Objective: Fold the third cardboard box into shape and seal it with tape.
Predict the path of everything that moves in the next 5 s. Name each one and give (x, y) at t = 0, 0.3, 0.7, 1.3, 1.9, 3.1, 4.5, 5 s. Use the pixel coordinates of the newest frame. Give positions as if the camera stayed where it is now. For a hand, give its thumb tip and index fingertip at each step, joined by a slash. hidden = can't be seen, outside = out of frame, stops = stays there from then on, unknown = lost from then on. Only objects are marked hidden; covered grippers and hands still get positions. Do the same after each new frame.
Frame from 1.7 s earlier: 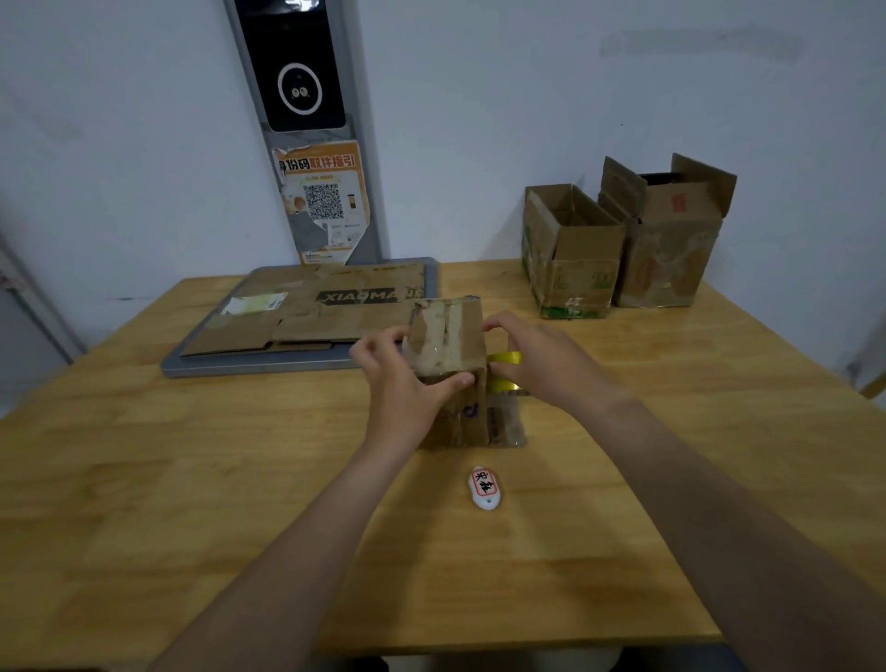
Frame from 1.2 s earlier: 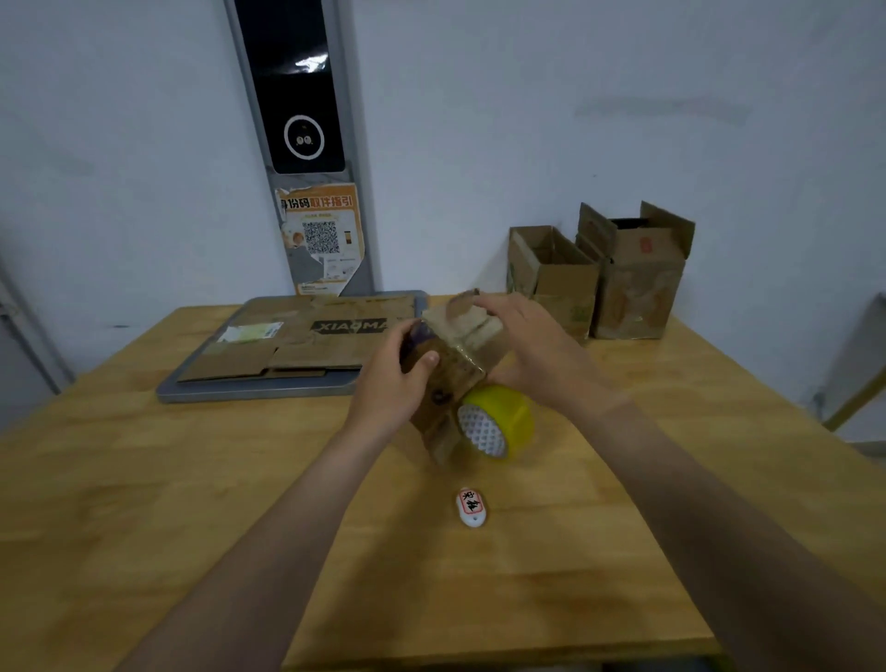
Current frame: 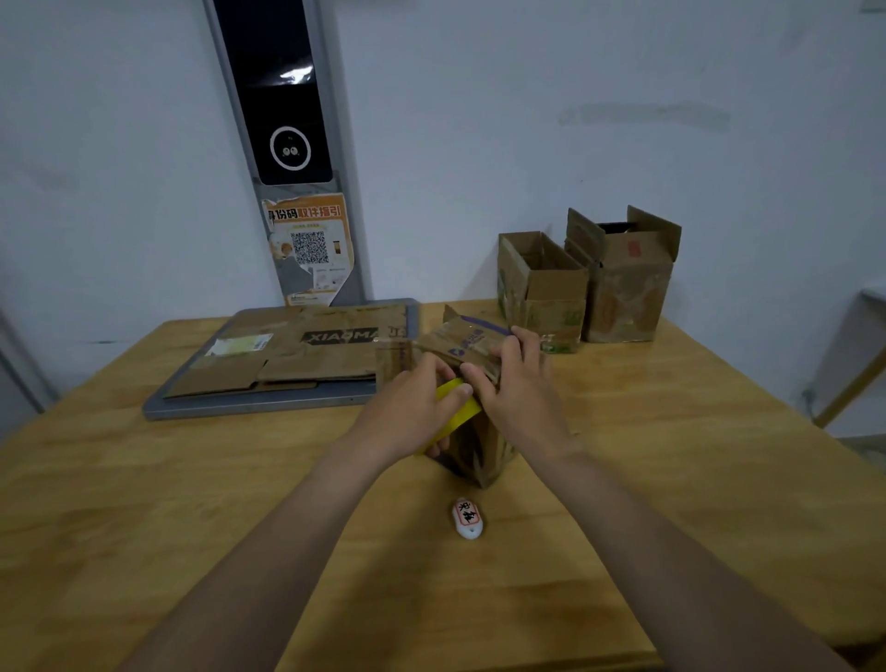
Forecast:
small cardboard box with purple print: (460, 388) (460, 394) (463, 392) (466, 398) (466, 398) (438, 415) (432, 414) (438, 423)
yellow tape roll: (448, 413) (418, 441) (426, 442) (419, 447) (415, 450) (427, 482) (411, 460) (380, 449)
small white oval cutter: (468, 518) (468, 518) (468, 518) (462, 511) (473, 411) (488, 419) (538, 500) (538, 500)
left hand: (470, 384)/(456, 384) (453, 400)/(449, 399) (454, 393)/(462, 406) (449, 397)/(454, 409) (447, 395)/(441, 425) (447, 420)/(447, 444) (411, 423)/(391, 410) (393, 371)/(362, 387)
right hand: (468, 366)/(494, 358) (468, 373)/(495, 360) (474, 389)/(512, 353) (457, 522)/(482, 509) (477, 405)/(465, 422) (473, 416)/(489, 398) (448, 415)/(452, 355) (443, 353)/(459, 383)

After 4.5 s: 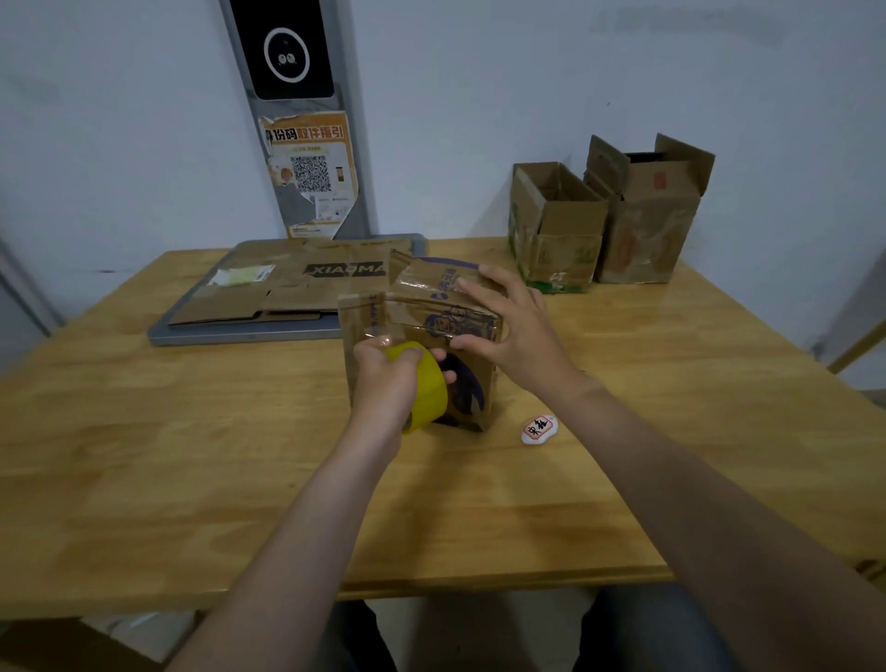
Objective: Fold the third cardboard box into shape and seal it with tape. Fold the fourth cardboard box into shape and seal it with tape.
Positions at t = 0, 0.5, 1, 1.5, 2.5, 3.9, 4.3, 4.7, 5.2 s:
small cardboard box with purple print: (438, 342) (442, 351) (429, 373) (432, 375) (440, 367) (492, 240) (487, 219) (468, 217) (468, 217)
yellow tape roll: (415, 387) (384, 375) (363, 405) (353, 359) (372, 314) (458, 225) (432, 206) (356, 226) (268, 288)
left hand: (416, 350)/(395, 338) (397, 296)/(366, 313) (344, 293)/(354, 324) (376, 315)/(348, 304) (404, 314)/(372, 285) (485, 234)/(460, 212) (468, 226)/(454, 196) (385, 250)/(384, 219) (302, 316)/(297, 278)
right hand: (454, 343)/(460, 283) (450, 279)/(465, 312) (442, 363)/(478, 336) (439, 376)/(450, 331) (459, 283)/(459, 287) (510, 238)/(508, 224) (504, 216)/(504, 201) (475, 248)/(476, 225) (366, 311)/(369, 288)

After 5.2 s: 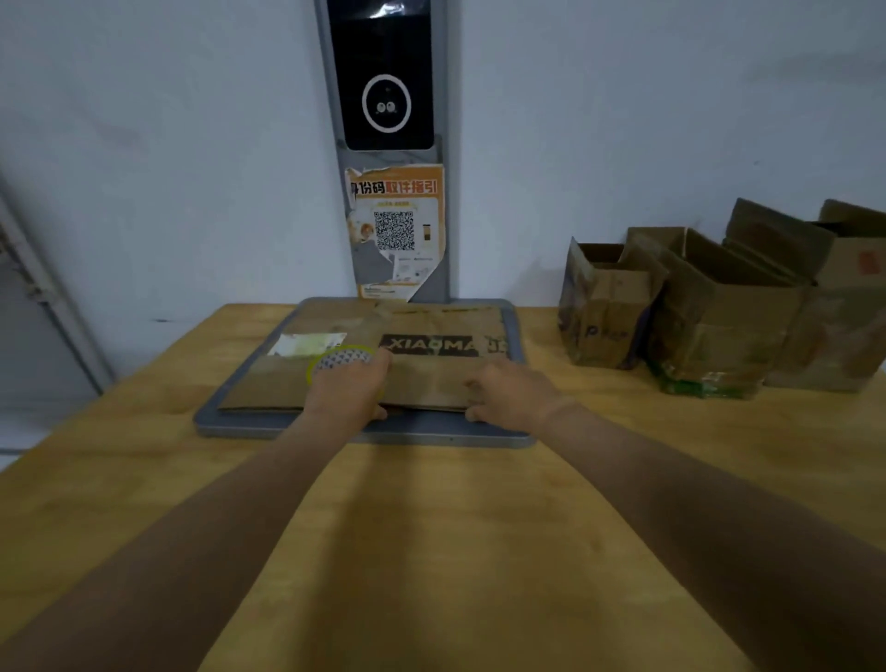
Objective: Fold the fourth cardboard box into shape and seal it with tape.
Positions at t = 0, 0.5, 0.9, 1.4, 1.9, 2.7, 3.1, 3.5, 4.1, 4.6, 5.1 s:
yellow tape roll: (345, 374) (345, 332) (305, 320) (135, 272) (223, 340) (344, 435) (409, 441) (345, 490) (378, 481) (398, 412) (400, 405)
large XIAOMANG cardboard box: (377, 356) (377, 354) (396, 345) (488, 315) (541, 347) (594, 543) (623, 578) (619, 562) (617, 524) (614, 491) (629, 524)
left hand: (382, 413)/(380, 362) (375, 355)/(379, 325) (376, 326)/(327, 293) (315, 291)/(188, 186) (244, 390)/(220, 310) (460, 344)/(411, 356) (530, 368)/(440, 355) (464, 446)/(370, 419) (465, 418)/(387, 403) (426, 376)/(410, 364) (474, 395)/(419, 348)
right hand: (466, 413)/(467, 379) (473, 360)/(463, 358) (492, 309)/(492, 317) (721, 199)/(676, 204) (883, 173)/(832, 131) (679, 411)/(629, 405) (862, 579)/(840, 606) outside/(866, 473) outside/(864, 433) (837, 412)/(822, 402) (783, 432)/(798, 348)

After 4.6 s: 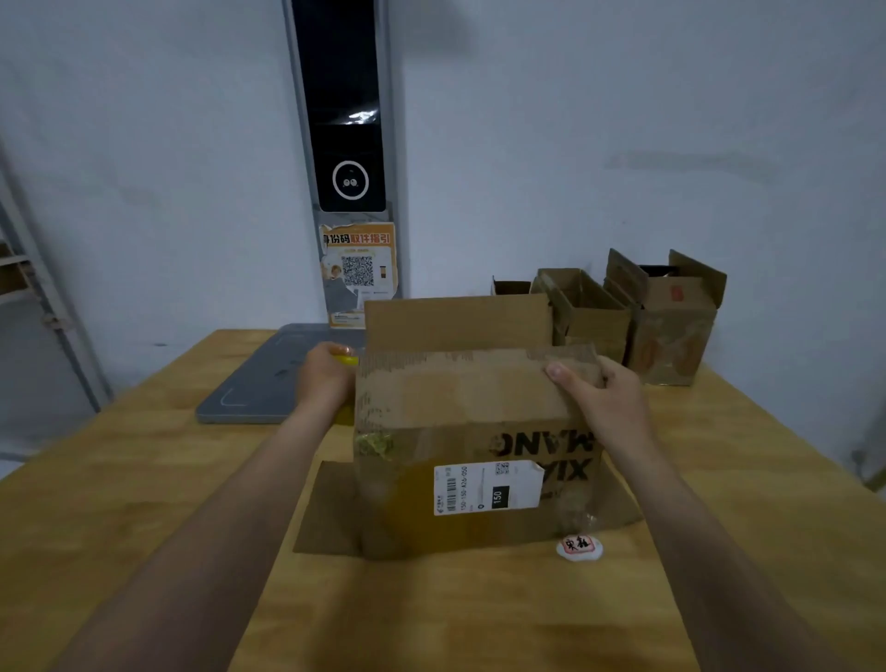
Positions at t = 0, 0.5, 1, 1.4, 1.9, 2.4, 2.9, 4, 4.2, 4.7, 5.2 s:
yellow tape roll: (343, 385) (332, 361) (373, 272) (402, 311) (403, 338) (473, 336) (461, 347) (479, 354) (477, 354) (484, 356) (473, 358)
large XIAOMANG cardboard box: (478, 432) (474, 443) (478, 442) (481, 450) (475, 452) stops
left hand: (361, 363)/(351, 355) (371, 356)/(343, 333) (393, 312)/(417, 258) (436, 324)/(440, 301) (437, 341)/(441, 308) (448, 298)/(445, 308) (435, 313)/(425, 337) (413, 350)/(380, 343) (382, 347)/(348, 345) (363, 356)/(340, 354) (313, 391)/(289, 400)
right hand: (551, 363)/(560, 363) (543, 380)/(560, 337) (537, 383)/(566, 330) (541, 380)/(558, 325) (467, 382)/(454, 354) (465, 368)/(473, 343) (470, 355)/(479, 329) (502, 350)/(482, 331) (494, 346)/(482, 342) (508, 344)/(496, 334) (492, 341)/(488, 334)

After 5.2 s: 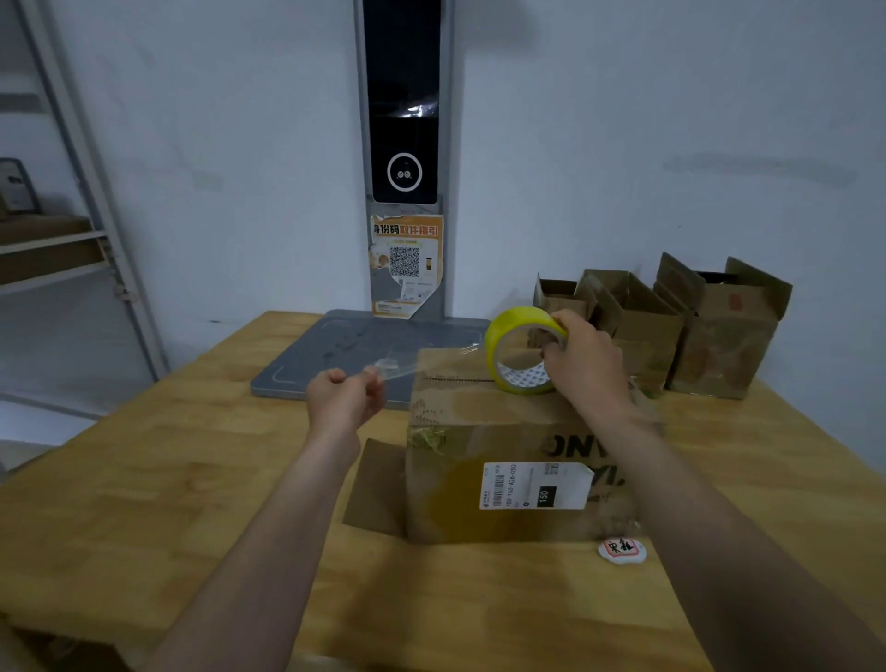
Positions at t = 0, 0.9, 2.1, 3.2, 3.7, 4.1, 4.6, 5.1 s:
yellow tape roll: (526, 351) (522, 351) (521, 351) (511, 347) (498, 346) (501, 346) (580, 352) (557, 354)
left hand: (368, 371)/(347, 377) (405, 393)/(388, 405) (419, 401)/(400, 411) (437, 371)/(415, 345) (474, 378)/(480, 355) (482, 380)/(473, 352) (483, 383)/(461, 356) (538, 385)/(508, 353)
right hand: (547, 335)/(543, 328) (548, 336)/(546, 324) (548, 338)/(546, 329) (526, 344)/(534, 341) (506, 351)/(525, 347) (522, 340)/(528, 341) (595, 351)/(592, 356) (573, 356)/(576, 363)

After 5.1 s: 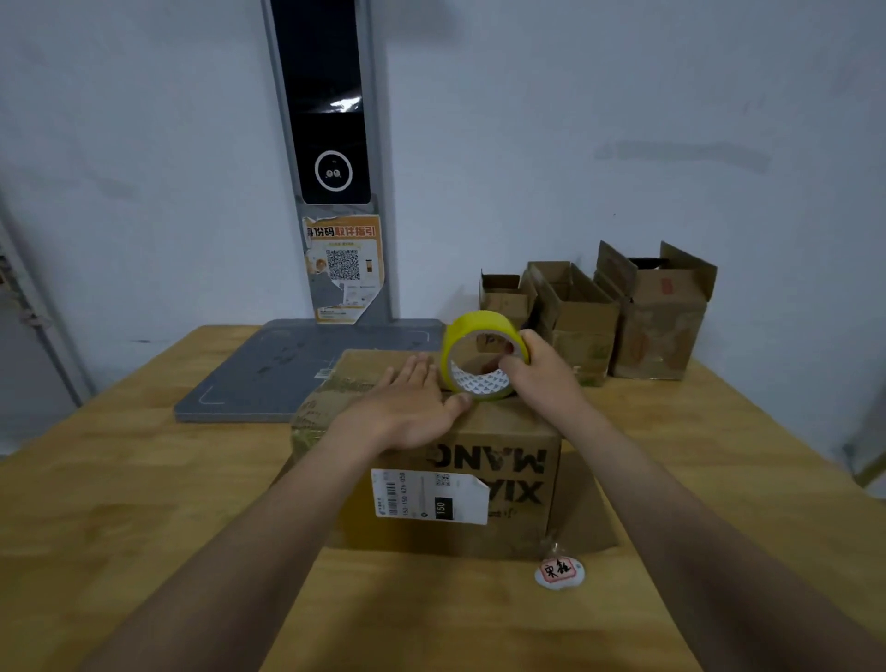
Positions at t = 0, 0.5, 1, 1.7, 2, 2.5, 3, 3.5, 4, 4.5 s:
yellow tape roll: (485, 355) (436, 357) (452, 358) (519, 356) (524, 355) (511, 352) (530, 357) (538, 404) (537, 403) (535, 419)
large XIAOMANG cardboard box: (432, 453) (364, 462) (367, 461) (377, 458) stops
left hand: (465, 390)/(437, 357) (410, 394)/(379, 364) (452, 398)/(408, 363) (467, 399)/(411, 361) (514, 403)/(447, 359) (505, 429)/(451, 373) (507, 429)/(450, 373) (507, 425)/(466, 368) (517, 419)/(483, 366) (522, 424)/(481, 368)
right hand: (501, 356)/(504, 363) (461, 344)/(452, 339) (472, 355)/(467, 347) (551, 347)/(517, 318) (552, 341)/(517, 309) (535, 347)/(513, 304) (561, 345)/(541, 328) (561, 399)/(548, 380) (559, 398)/(550, 382) (561, 417)/(545, 383)

